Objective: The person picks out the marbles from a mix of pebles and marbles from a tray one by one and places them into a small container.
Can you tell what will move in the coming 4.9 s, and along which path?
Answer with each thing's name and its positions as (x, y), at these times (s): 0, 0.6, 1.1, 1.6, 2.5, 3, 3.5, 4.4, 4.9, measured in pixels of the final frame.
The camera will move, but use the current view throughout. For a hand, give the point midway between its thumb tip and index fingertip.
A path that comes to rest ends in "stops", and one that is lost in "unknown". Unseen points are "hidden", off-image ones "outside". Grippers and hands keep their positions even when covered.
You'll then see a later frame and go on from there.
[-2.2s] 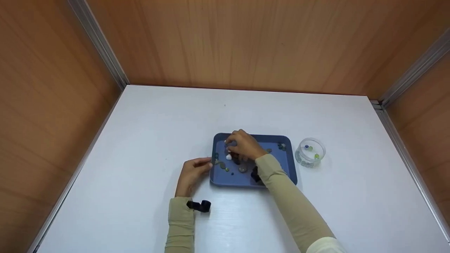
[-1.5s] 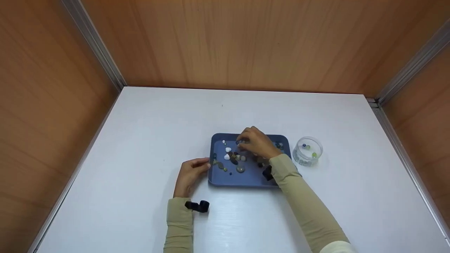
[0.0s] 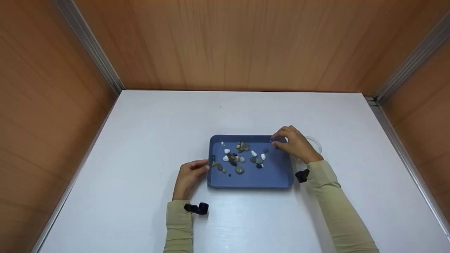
pale blue marble: (271, 140) (282, 139) (294, 141) (302, 143) hidden hidden hidden hidden hidden
right hand: (269, 143) (280, 142) (291, 144) (299, 145) (302, 145) (303, 145) (300, 143) (287, 140) (275, 139)

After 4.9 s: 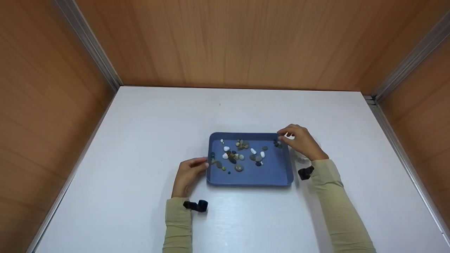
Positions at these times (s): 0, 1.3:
right hand: (275, 137) (239, 140)

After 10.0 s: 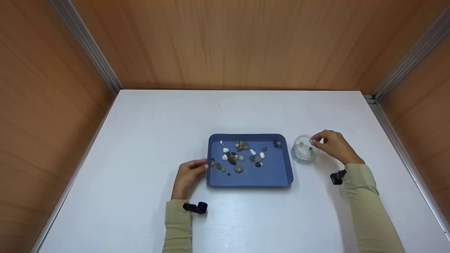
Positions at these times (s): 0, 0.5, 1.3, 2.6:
right hand: (309, 142) (311, 143) (305, 141) (269, 137)

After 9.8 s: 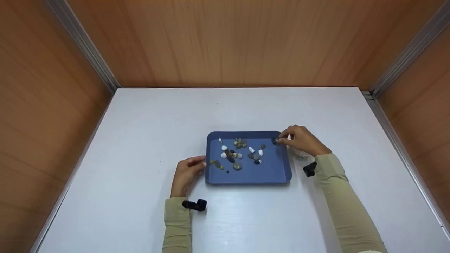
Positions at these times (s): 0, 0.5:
teal glass marble: (277, 140) (294, 138)
right hand: (276, 141) (291, 139)

